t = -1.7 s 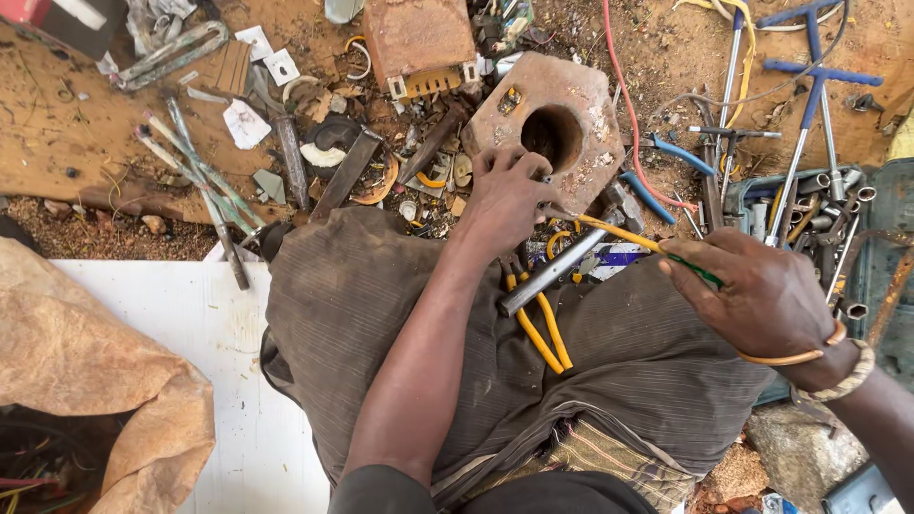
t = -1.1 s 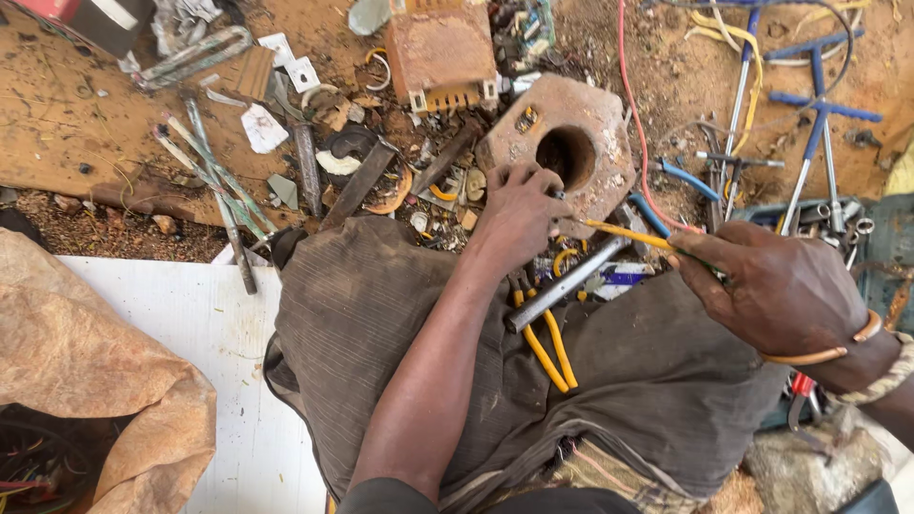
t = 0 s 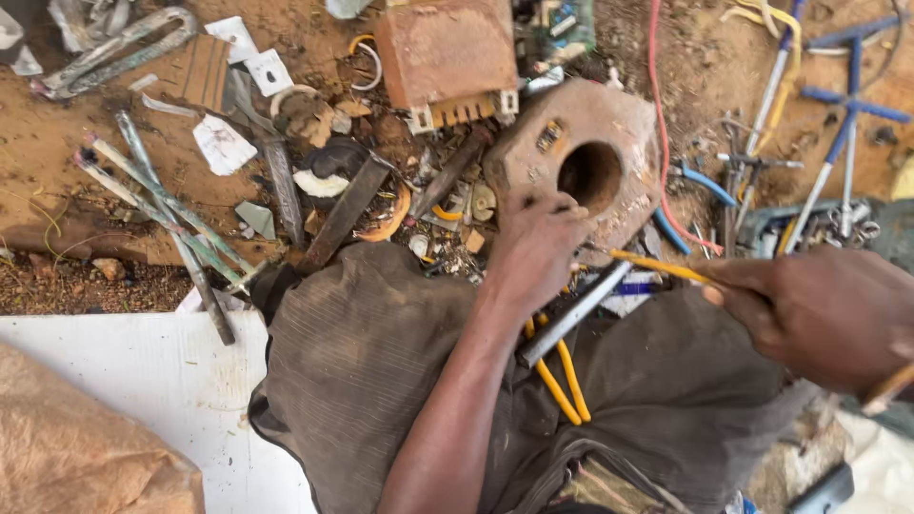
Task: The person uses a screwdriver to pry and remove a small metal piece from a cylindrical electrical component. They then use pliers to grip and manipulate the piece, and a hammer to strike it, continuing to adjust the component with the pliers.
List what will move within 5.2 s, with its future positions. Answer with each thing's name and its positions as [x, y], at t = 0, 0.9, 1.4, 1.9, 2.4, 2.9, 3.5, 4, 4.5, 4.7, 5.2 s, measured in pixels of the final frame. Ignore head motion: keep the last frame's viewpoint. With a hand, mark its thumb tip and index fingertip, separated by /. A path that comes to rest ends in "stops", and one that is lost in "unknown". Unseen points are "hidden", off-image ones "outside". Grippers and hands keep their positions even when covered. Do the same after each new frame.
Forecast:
screwdriver with green handle and yellow shaft: [693, 276] [683, 271] [686, 258] [706, 254] [700, 253] [688, 272] [684, 253] [670, 239] [638, 239] [651, 248] [693, 273]
left hand: [563, 242]/[579, 239] [566, 242]/[591, 227] [562, 234]/[594, 207] [556, 241]/[593, 224] [550, 240]/[588, 228] [558, 248]/[585, 230] [558, 258]/[587, 219] [580, 250]/[579, 224] [552, 232]/[589, 218] [560, 249]/[580, 222] [552, 262]/[572, 230]
right hand: [729, 312]/[719, 290] [716, 281]/[697, 267] [703, 267]/[704, 243] [722, 279]/[722, 248] [722, 279]/[714, 246] [711, 294]/[713, 279] [697, 277]/[701, 241] [720, 271]/[717, 263] [666, 267]/[680, 247] [670, 239]/[692, 220] [836, 276]/[765, 300]

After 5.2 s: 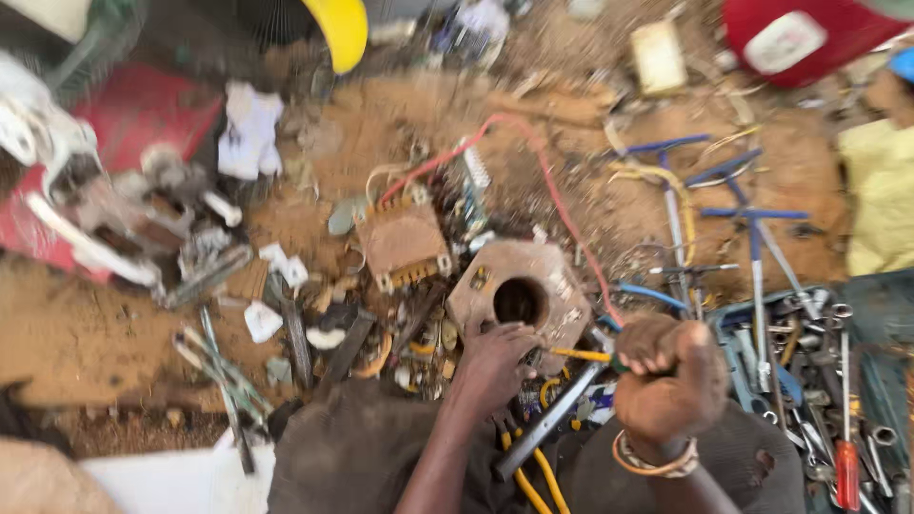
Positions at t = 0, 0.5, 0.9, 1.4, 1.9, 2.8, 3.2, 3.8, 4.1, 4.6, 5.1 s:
screwdriver with green handle and yellow shaft: [606, 357] [617, 339] [604, 331] [629, 333] [611, 340] [617, 344] [596, 353] [616, 329] [615, 326] [601, 346] [610, 354]
left hand: [529, 375]/[540, 344] [511, 365]/[537, 344] [508, 358]/[544, 340] [523, 356]/[547, 336] [531, 361]/[539, 341] [533, 364]/[542, 335] [543, 346]/[554, 343] [530, 338]/[550, 338] [535, 340]/[548, 339] [546, 377]/[541, 335] [543, 375]/[544, 340]
right hand: [709, 340]/[672, 371] [733, 330]/[692, 342] [633, 314]/[646, 285] [673, 348]/[693, 330] [638, 354]/[650, 328] [643, 376]/[650, 337] [627, 398]/[623, 348] [647, 441]/[641, 407] [674, 349]/[656, 358] [700, 323]/[667, 345] [722, 367]/[671, 385]

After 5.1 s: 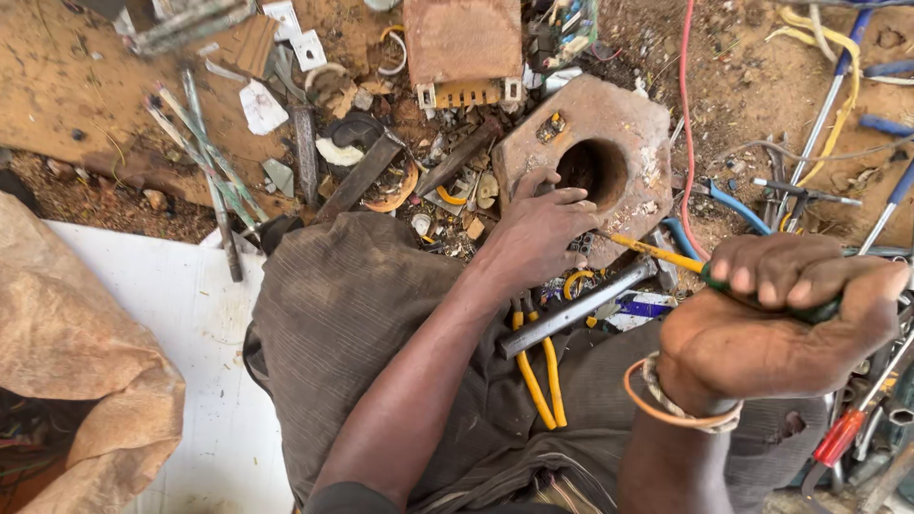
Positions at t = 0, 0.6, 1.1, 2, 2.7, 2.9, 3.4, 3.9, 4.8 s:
screwdriver with green handle and yellow shaft: [700, 267] [688, 260] [668, 259] [684, 254] [725, 247] [717, 248] [749, 246] [750, 263] [732, 242]
small black cylindrical electrical component: [581, 241] [580, 247] [582, 246] [584, 245] [600, 238] [599, 236] [604, 236] hidden hidden
left hand: [583, 263]/[598, 225] [564, 259]/[594, 238] [568, 264]/[595, 239] [564, 251]/[603, 236] [575, 241]/[606, 235] [582, 240]/[609, 233] [569, 234]/[608, 235] stops
right hand: [859, 326]/[767, 325] [854, 283]/[765, 303] [838, 263]/[774, 280] [788, 262]/[716, 267] [789, 297]/[819, 263] [763, 288]/[779, 258] [778, 261]/[772, 230] [772, 297]/[783, 255] [775, 282]/[745, 232]

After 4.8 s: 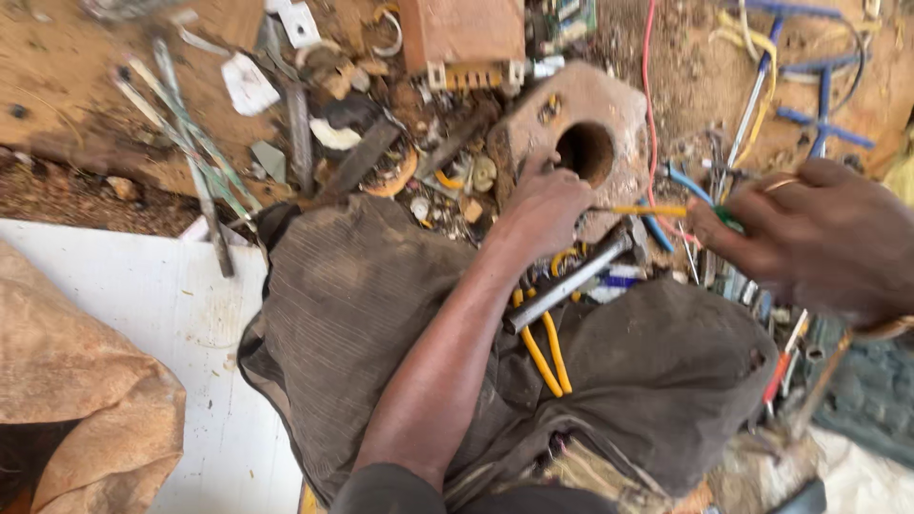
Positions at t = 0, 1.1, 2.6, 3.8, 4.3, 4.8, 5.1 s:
screwdriver with green handle and yellow shaft: [697, 211] [698, 217] [667, 240] [681, 271] [689, 260] [696, 228] [688, 240]
small black cylindrical electrical component: hidden [570, 212] [529, 185] [555, 214] [564, 216] [575, 212] [575, 212]
right hand: [733, 242]/[707, 202] [730, 251]/[741, 217] [695, 270]/[697, 263] [728, 284]/[723, 288] [721, 265]/[739, 264] [726, 258]/[709, 227] [700, 255]/[693, 235]

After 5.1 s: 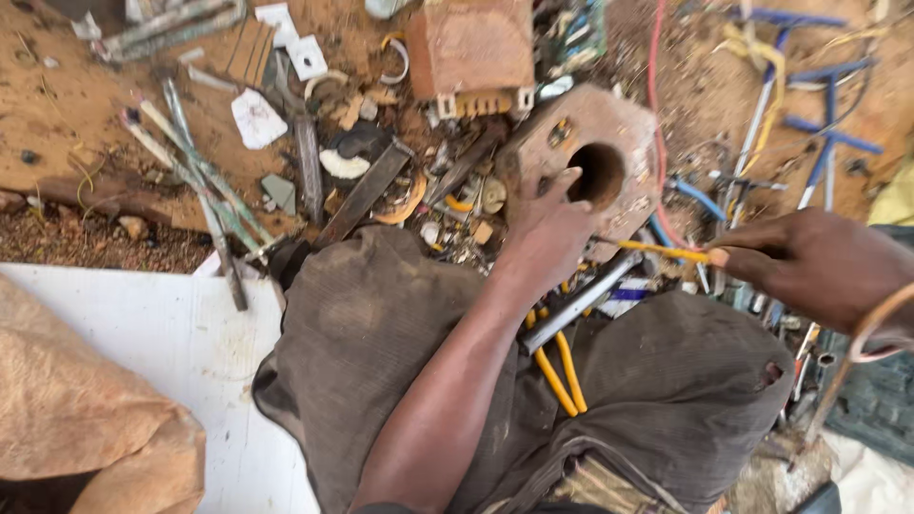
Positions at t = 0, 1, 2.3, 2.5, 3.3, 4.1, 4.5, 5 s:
screwdriver with green handle and yellow shaft: [701, 257] [699, 246] [708, 262] [701, 253] [688, 248] [696, 253] [707, 230] [675, 244]
left hand: [565, 228]/[588, 235] [572, 234]/[601, 221] [565, 236]/[593, 244] [561, 230]/[592, 238] [559, 235]/[597, 226] [554, 235]/[590, 202] [555, 230]/[589, 214] [554, 240]/[587, 213]
right hand: [714, 273]/[706, 251] [720, 270]/[710, 240] [765, 283]/[706, 257] [750, 302]/[721, 259] [707, 262]/[689, 250] [704, 261]/[718, 255] [726, 265]/[701, 208] [721, 272]/[705, 258]

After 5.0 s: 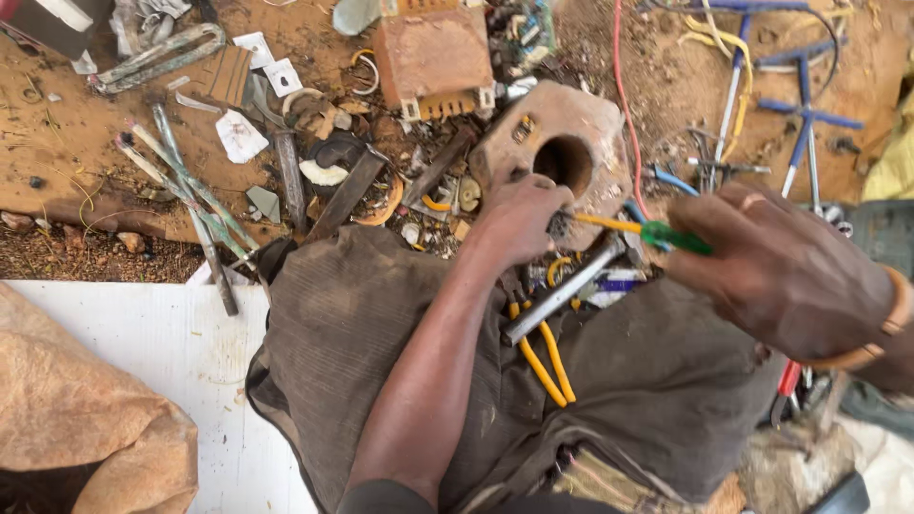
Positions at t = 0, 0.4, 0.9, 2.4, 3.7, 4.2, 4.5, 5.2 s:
screwdriver with green handle and yellow shaft: [641, 228] [624, 220] [612, 208] [652, 207] [672, 245] [692, 259] [670, 242] [662, 231]
small black cylindrical electrical component: [558, 224] hidden hidden [547, 226] [536, 218] [539, 225] [543, 226] [549, 225]
left hand: [537, 237]/[567, 209] [567, 220]/[569, 210] [554, 225]/[557, 192] [539, 217]/[555, 212] outside/[200, 490] [529, 244]/[538, 194] [534, 246]/[553, 218] [542, 245]/[558, 219]
right hand: [687, 252]/[672, 239] [662, 247]/[651, 230] [579, 199]/[591, 192] [616, 212]/[647, 184] [640, 246]/[663, 235] [685, 246]/[745, 244] [659, 237]/[717, 236] [644, 224]/[700, 217]

